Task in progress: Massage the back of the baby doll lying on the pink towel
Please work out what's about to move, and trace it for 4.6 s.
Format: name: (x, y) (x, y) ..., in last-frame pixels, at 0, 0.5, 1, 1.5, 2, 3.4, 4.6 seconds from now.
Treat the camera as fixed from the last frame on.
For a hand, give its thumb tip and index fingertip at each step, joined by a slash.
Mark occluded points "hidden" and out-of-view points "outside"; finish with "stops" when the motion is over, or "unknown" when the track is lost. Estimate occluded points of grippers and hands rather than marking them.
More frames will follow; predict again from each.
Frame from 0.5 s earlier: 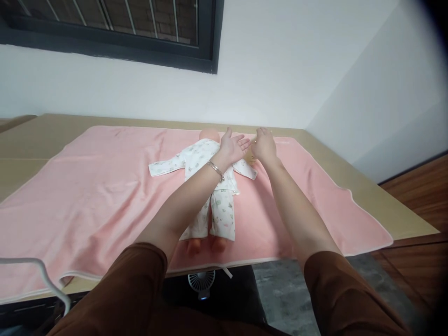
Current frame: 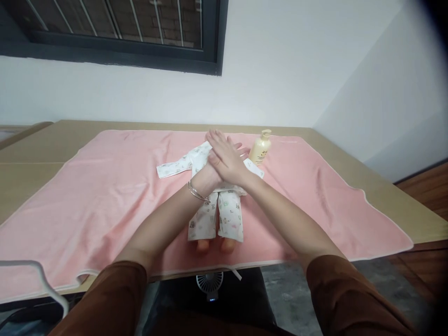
right hand: (205, 153)/(202, 135) (197, 156)/(193, 134) (201, 156)/(197, 146) (210, 159)/(215, 149) (209, 160)/(216, 149) (216, 152)/(219, 154) unknown

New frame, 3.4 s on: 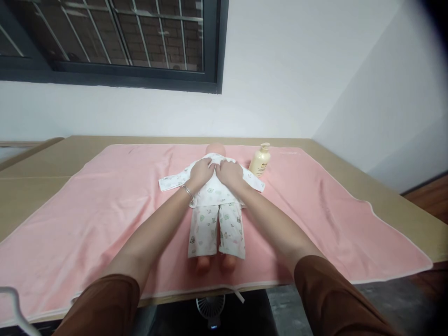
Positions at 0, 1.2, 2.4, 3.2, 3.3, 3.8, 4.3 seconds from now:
left hand: (214, 163)/(214, 163) (213, 165)/(214, 168) (207, 163)/(206, 159) (212, 166)/(211, 160) stops

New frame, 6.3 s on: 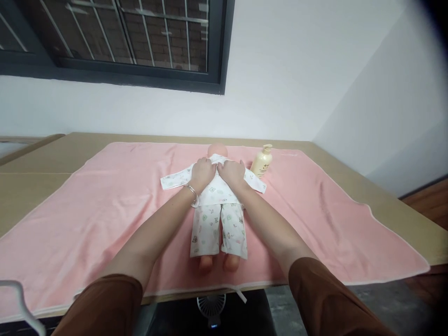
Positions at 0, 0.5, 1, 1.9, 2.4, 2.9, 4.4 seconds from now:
right hand: (220, 163)/(224, 168) (219, 163)/(223, 165) (220, 161)/(225, 158) (222, 162)/(224, 163) stops

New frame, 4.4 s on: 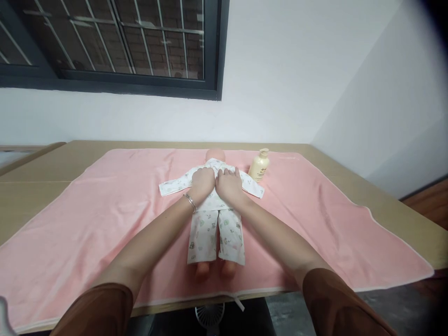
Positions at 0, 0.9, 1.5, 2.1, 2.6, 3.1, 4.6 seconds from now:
left hand: (210, 174)/(211, 175) (212, 171)/(210, 165) (210, 172)/(213, 173) (210, 171)/(209, 166) (211, 171)/(209, 172) (211, 169)/(209, 164) (209, 173)/(209, 165)
right hand: (218, 175)/(220, 170) (215, 168)/(221, 166) (216, 173)/(218, 172) (215, 168)/(222, 168) (215, 167)/(222, 171) (217, 166)/(221, 166) (219, 169)/(220, 165)

